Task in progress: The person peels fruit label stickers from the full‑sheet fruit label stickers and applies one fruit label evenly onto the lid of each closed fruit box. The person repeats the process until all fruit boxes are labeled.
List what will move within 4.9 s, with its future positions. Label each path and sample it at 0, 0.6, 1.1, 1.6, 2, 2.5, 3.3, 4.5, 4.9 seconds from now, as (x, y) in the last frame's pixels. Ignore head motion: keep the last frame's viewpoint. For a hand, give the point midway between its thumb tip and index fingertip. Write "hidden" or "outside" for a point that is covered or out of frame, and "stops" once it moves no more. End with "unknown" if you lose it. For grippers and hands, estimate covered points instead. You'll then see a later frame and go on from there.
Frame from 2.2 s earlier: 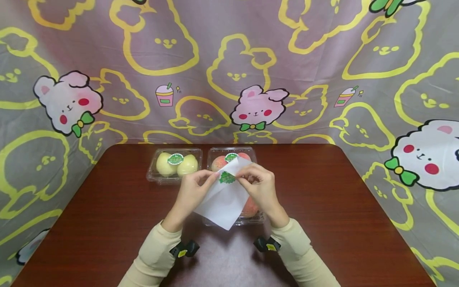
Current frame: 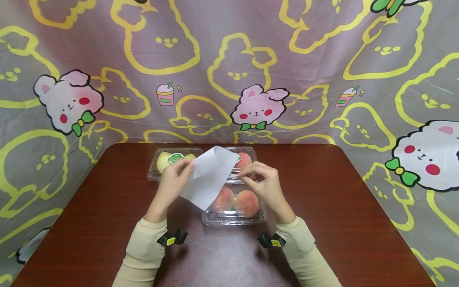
white sticker backing sheet: (209, 178) (178, 179) (171, 190) (170, 198) (169, 202) (169, 208) stops
green fruit label sticker: (235, 176) (239, 168) (241, 169) (241, 170) (240, 171) (242, 171) (240, 175) (233, 181) (234, 188)
left hand: (193, 163) (169, 160) (168, 171) (172, 182) (176, 185) (178, 184) (196, 179) (223, 184) (224, 189)
right hand: (240, 176) (246, 170) (248, 170) (248, 172) (247, 173) (248, 174) (248, 177) (242, 182) (242, 187)

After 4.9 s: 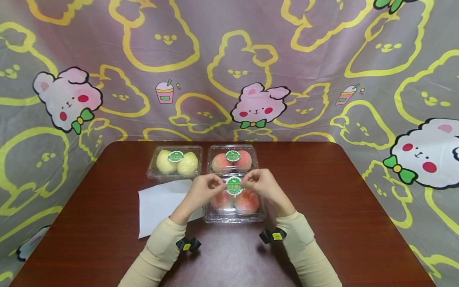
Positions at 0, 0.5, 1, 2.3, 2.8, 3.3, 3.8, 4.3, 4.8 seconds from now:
left hand: (224, 187) (215, 185) (204, 185) (204, 189) stops
right hand: (242, 185) (241, 191) (241, 192) (241, 193) (241, 193) (241, 192) (231, 195) (226, 202) (228, 206)

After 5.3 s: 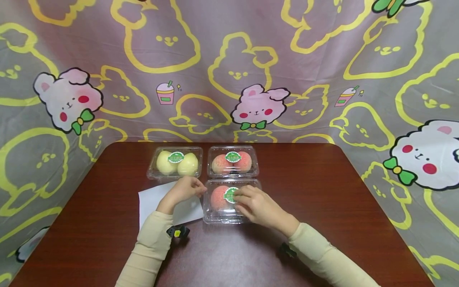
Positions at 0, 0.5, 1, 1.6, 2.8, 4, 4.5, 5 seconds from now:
green fruit label sticker: (232, 195) (232, 195) (233, 195) (233, 195) (238, 196) (265, 194) stops
clear plastic box of peaches: (234, 202) (234, 202) (234, 202) (234, 202) (239, 202) (266, 200) stops
left hand: (204, 191) (204, 191) (204, 191) (202, 191) (208, 196) (234, 196) stops
right hand: (234, 204) (236, 206) (248, 193) (262, 184) (267, 198) (291, 196) stops

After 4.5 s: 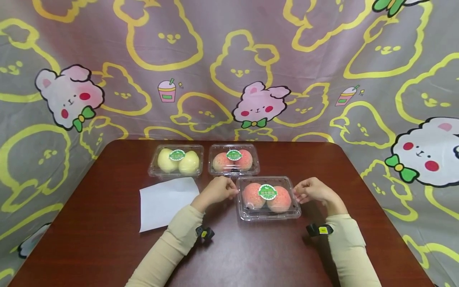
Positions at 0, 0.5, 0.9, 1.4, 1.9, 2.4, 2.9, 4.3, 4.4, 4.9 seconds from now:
green fruit label sticker: (268, 192) (268, 192) (272, 191) (280, 190) (286, 190) (288, 190) (289, 187) (293, 178) stops
clear plastic box of peaches: (268, 199) (268, 198) (273, 197) (280, 195) (286, 196) (288, 196) (289, 193) (292, 183) stops
left hand: (237, 193) (237, 194) (242, 193) (249, 192) (257, 199) (260, 204) (262, 203) (268, 199) stops
right hand: (294, 194) (294, 193) (298, 194) (306, 192) (311, 193) (317, 202) (317, 198) (321, 192) stops

